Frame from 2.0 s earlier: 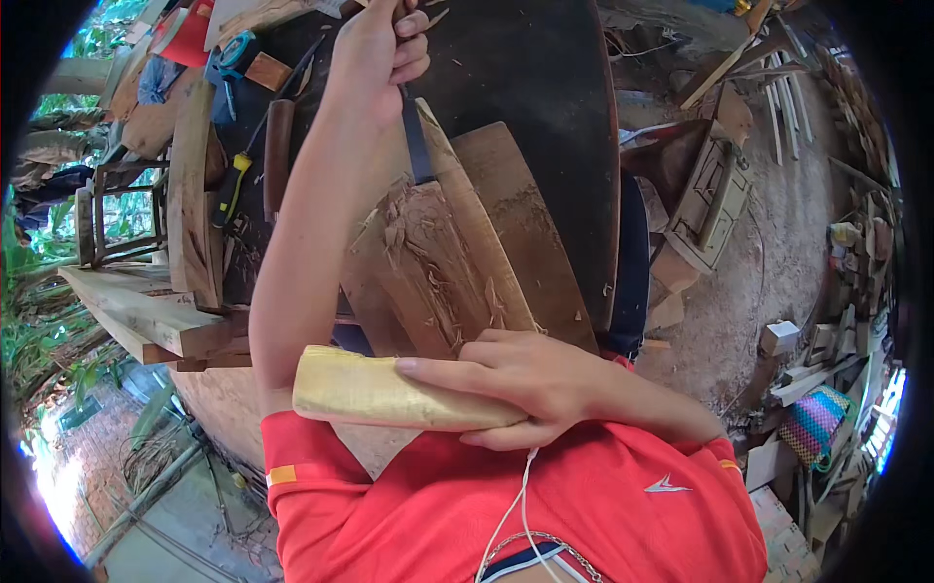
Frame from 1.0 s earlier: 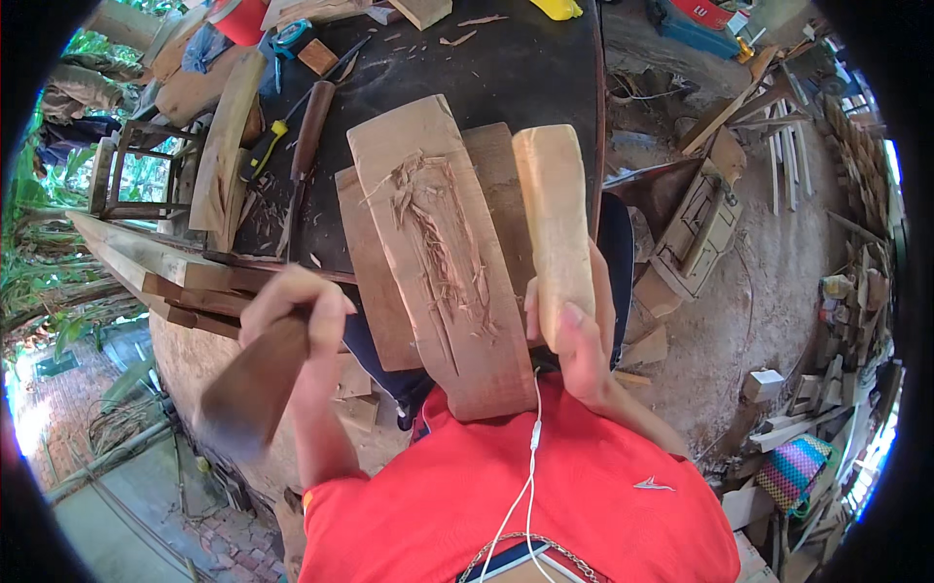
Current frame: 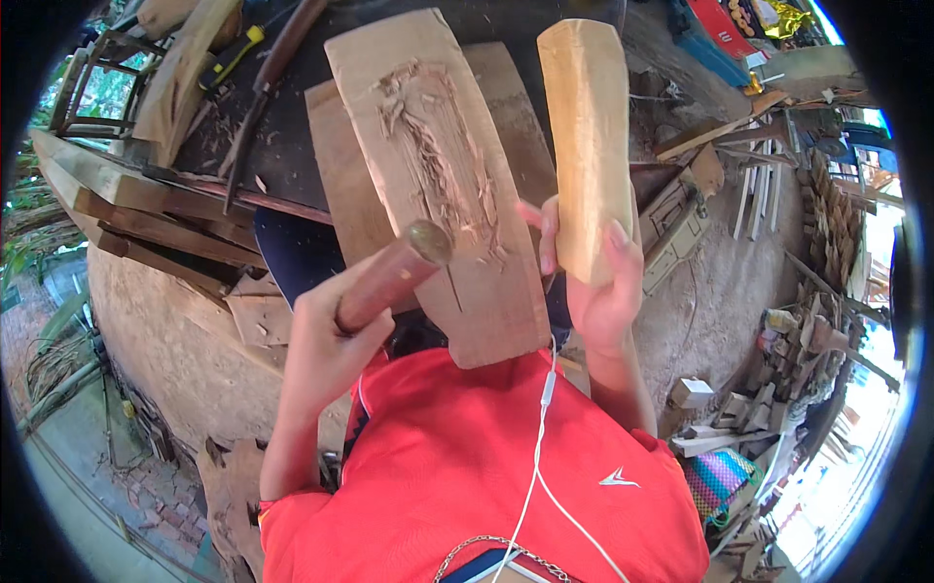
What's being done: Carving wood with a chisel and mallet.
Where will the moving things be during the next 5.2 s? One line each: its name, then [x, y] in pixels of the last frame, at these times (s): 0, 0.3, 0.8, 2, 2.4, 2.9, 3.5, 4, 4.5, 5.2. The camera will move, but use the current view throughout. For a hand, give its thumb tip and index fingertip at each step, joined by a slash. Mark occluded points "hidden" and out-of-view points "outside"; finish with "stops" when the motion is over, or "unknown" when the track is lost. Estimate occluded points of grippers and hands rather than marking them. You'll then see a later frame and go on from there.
flat chisel with brown wooden handle: [372, 291] [326, 270] [543, 201] [500, 218] [505, 201] [535, 165] [517, 160] [559, 193] [600, 156] [573, 178]
pale yellow wooden mallet: [590, 146] [568, 250] [648, 294] [636, 375] [617, 380] [632, 413] [640, 432] [664, 343] [662, 331] [649, 352]
left hand: [381, 317]/[387, 263] [365, 278]/[372, 252] [560, 230]/[553, 180] [508, 219]/[497, 195] [508, 213]/[503, 181] [537, 183]/[522, 149] [536, 180]/[514, 142] [559, 207]/[554, 158] [633, 223]/[626, 142] [592, 137]/[570, 153]
right hand: [628, 223]/[559, 174] [627, 352]/[575, 245] [612, 366]/[589, 296] [551, 385]/[640, 334] [537, 396]/[615, 338] [573, 391]/[609, 353] [549, 374]/[571, 329] [595, 363]/[664, 306] [599, 352]/[654, 289] [583, 367]/[644, 298]

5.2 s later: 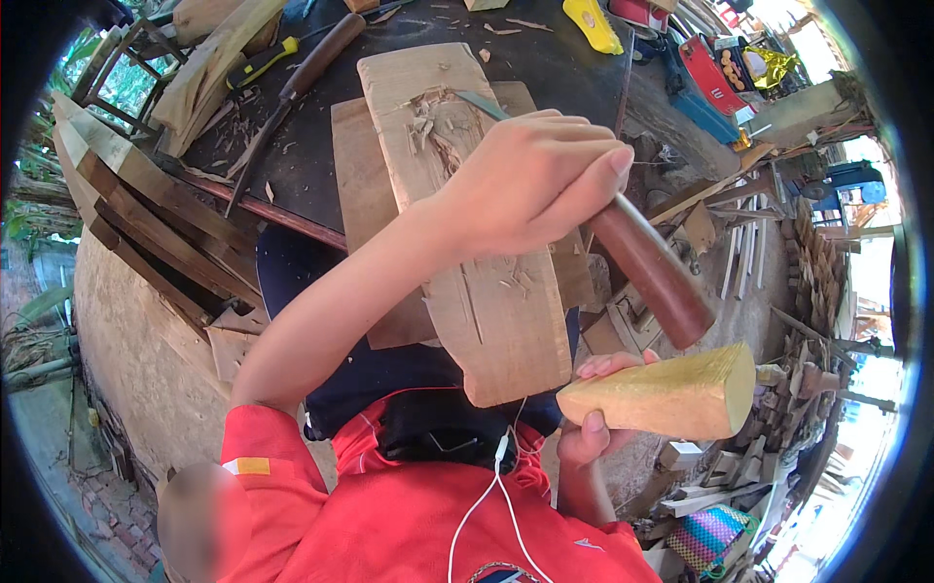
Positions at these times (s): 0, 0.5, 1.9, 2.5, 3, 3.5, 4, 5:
flat chisel with brown wooden handle: [598, 208] [583, 219] [562, 220] [564, 214] [569, 216] [582, 204] [591, 181] [579, 162]
pale yellow wooden mallet: [661, 396] [657, 414] [660, 440] [670, 509] [681, 411] [697, 391] [732, 356] [671, 324]
left hand: [620, 164]/[593, 187] [595, 164]/[577, 199] [575, 173]/[562, 193] [569, 170]/[561, 189] [586, 184]/[561, 191] [611, 180]/[586, 180] [634, 168]/[600, 165] [622, 212]/[595, 162]
right hand: [594, 415]/[652, 345] [573, 430]/[650, 358] [560, 444]/[646, 390] [572, 463]/[676, 428] [596, 423]/[657, 352] [639, 416]/[697, 346] [698, 375]/[690, 317] [701, 344]/[651, 312]

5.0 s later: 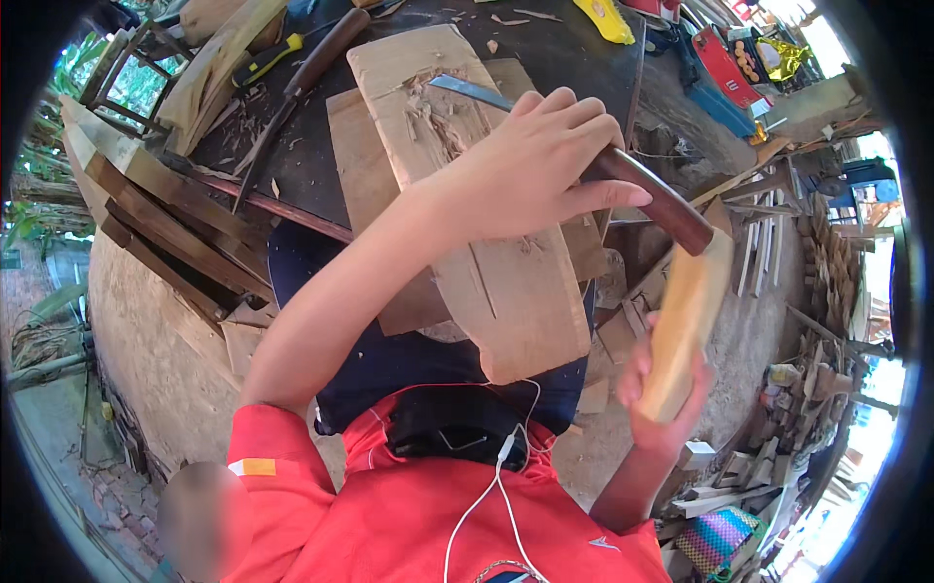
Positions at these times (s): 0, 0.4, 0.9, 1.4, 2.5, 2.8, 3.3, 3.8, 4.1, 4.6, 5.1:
flat chisel with brown wooden handle: [591, 154] [596, 165] [602, 153] [609, 153] [574, 118] [573, 117] [563, 120] [564, 106] [568, 80] [562, 73] [557, 79]
pale yellow wooden mallet: [686, 324] [630, 345] [609, 395] [673, 346] [729, 225] [734, 210] [706, 205] [727, 177] [735, 170] [745, 144] [717, 129]
thick carved wooden plank: [473, 201] [473, 201] [438, 227] [430, 205] stops
thin brown backing board: [368, 175] [368, 175] [343, 207] [334, 171] stops
left hand: [636, 207]/[608, 154] [638, 224]/[621, 163] [654, 208]/[654, 153] [660, 209]/[665, 162] [635, 148]/[628, 123] [629, 148]/[622, 125] [618, 147]/[608, 124] [613, 131]/[602, 108] [631, 95]/[615, 68] [625, 83]/[608, 62] [612, 83]/[600, 61]
right hand: [716, 345]/[665, 310] [641, 374]/[598, 339] [581, 442]/[563, 379] [659, 388]/[640, 328] [751, 238]/[725, 222] [748, 232]/[714, 209] [729, 217]/[697, 199] [733, 197]/[700, 176] [748, 176]/[721, 163] [773, 175]/[756, 150] [748, 161]/[713, 140]

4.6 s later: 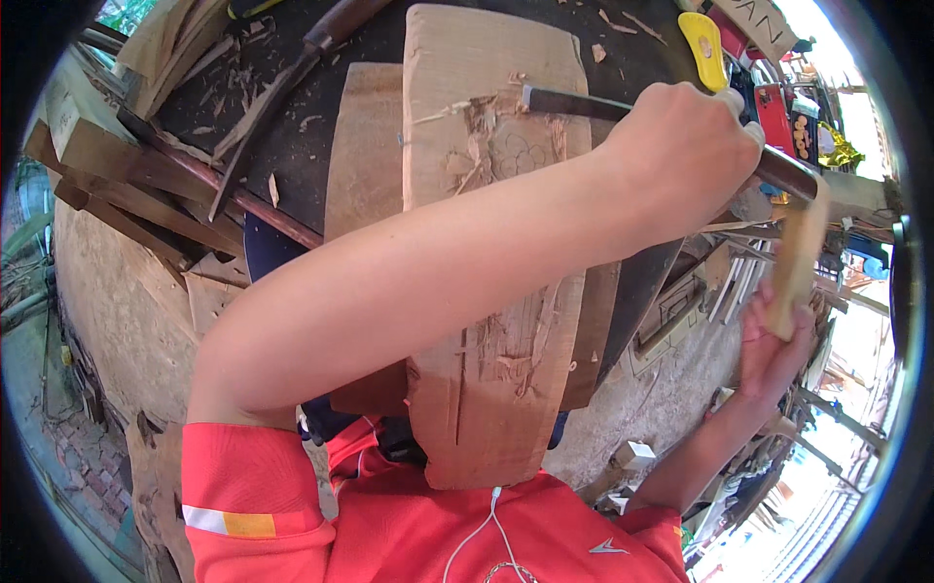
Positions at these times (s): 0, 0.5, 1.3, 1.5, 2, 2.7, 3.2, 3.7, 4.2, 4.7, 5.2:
flat chisel with brown wooden handle: [679, 128] [667, 127] [660, 118] [634, 117] [674, 132] [671, 108] [626, 98] [690, 175] [674, 150] [690, 167] [666, 139]
pale yellow wooden mallet: [797, 255] [786, 241] [828, 251] [789, 230] [819, 252] [839, 226] [784, 182] [821, 261] [823, 272] [834, 304] [788, 258]
left hand: [741, 178]/[732, 144] [724, 165]/[719, 132] [720, 158]/[711, 126] [700, 146]/[684, 116] [745, 184]/[738, 142] [745, 143]/[717, 102] [708, 117]/[675, 86] [749, 255]/[745, 205] [735, 213]/[730, 177] [746, 231]/[742, 191] [727, 195]/[720, 157]
right hand: [811, 302]/[802, 260] [801, 290]/[776, 244] [825, 263]/[800, 227] [792, 271]/[765, 230] [827, 294]/[808, 253] [839, 255]/[813, 214] [806, 226]/[774, 193] [817, 299]/[797, 264] [820, 312]/[801, 265] [831, 332]/[816, 280] [799, 314]/[779, 274]

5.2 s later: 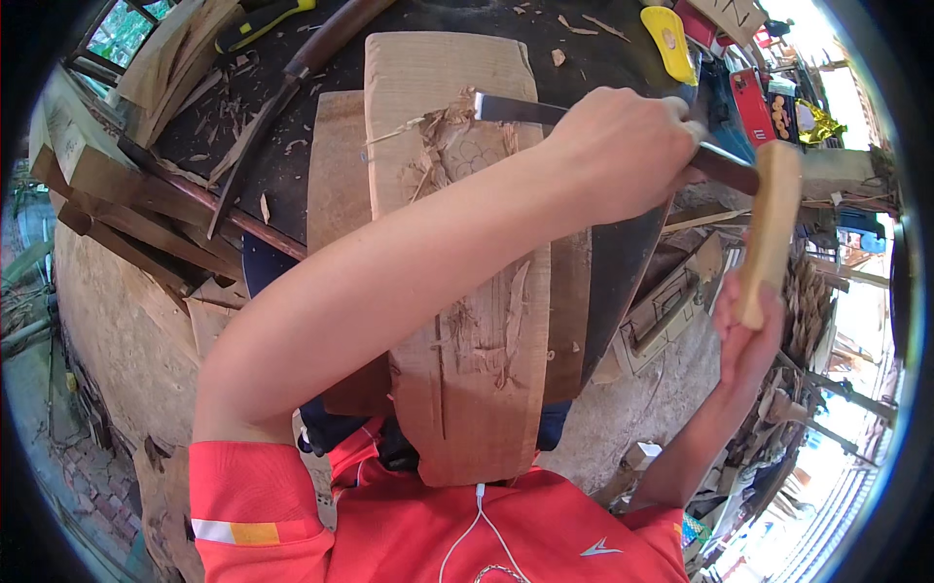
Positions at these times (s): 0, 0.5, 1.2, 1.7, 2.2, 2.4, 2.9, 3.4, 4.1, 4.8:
flat chisel with brown wooden handle: [628, 131] [614, 113] [642, 135] [636, 120] [600, 110] [606, 116] [668, 199] [660, 163] [635, 152] [608, 128]
pale yellow wooden mallet: [769, 233] [794, 242] [799, 238] [822, 258] [764, 198] [799, 216] [800, 286] [781, 270] [789, 284] [743, 251]
left hand: [693, 177]/[684, 141] [675, 149]/[662, 115] [709, 183]/[699, 151] [696, 162]/[684, 129] [670, 140]/[651, 109] [675, 147]/[658, 112] [716, 276]/[718, 233] [721, 221]/[707, 186] [689, 210]/[681, 184] [671, 175]/[658, 145]
right hand: [786, 287]/[763, 251] [791, 262]/[766, 228] [807, 275]/[780, 230] [816, 280]/[791, 239] [778, 244]/[744, 208] [807, 243]/[775, 205] [794, 321]/[776, 280] [793, 320]/[775, 274] [783, 315]/[765, 274] [766, 292]/[741, 258]

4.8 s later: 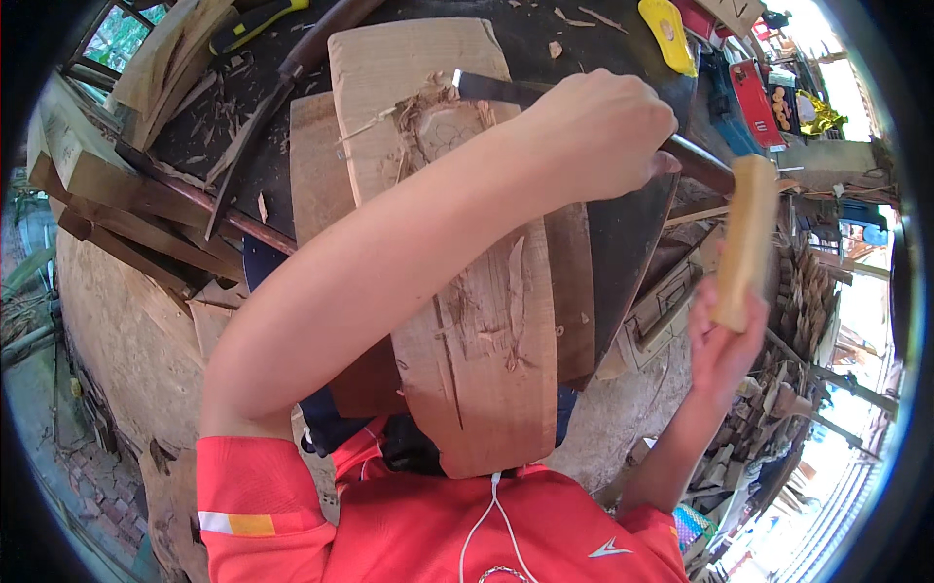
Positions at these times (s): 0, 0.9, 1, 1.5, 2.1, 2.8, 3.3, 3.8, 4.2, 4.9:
flat chisel with brown wooden handle: [606, 120] [603, 99] [582, 95] [609, 12] [296, 258] [552, 455] [573, 365] [579, 406] [541, 443] [320, 282]
pale yellow wooden mallet: [744, 242] [779, 226] [733, 188] [749, 277] [616, 380] [699, 361] [690, 343] [682, 327] [629, 144] [602, 61]
thick carved wooden plank: [452, 251] [452, 251] [452, 251] [452, 251] [462, 274] [451, 242] stops
thin brown backing board: [324, 189] [324, 189] [324, 189] [324, 189] [353, 305] [337, 258] stops
left hand: [670, 167]/[656, 136] [664, 144]/[639, 115] [654, 139]/[629, 110] [718, 13]/outside [368, 291]/[305, 279] [587, 505]/[602, 463] [595, 436]/[593, 372] [604, 478]/[606, 421] [573, 500]/[566, 446] [341, 289]/[320, 233]
right hand: [769, 284]/[742, 250] [771, 227]/[741, 202] [763, 223]/[731, 196] [746, 316]/[721, 268] [593, 445]/[589, 371] [684, 428]/[665, 350] [665, 415]/[654, 349] [644, 392]/[643, 335] [614, 191]/[650, 171] [454, 95]/[459, 57]

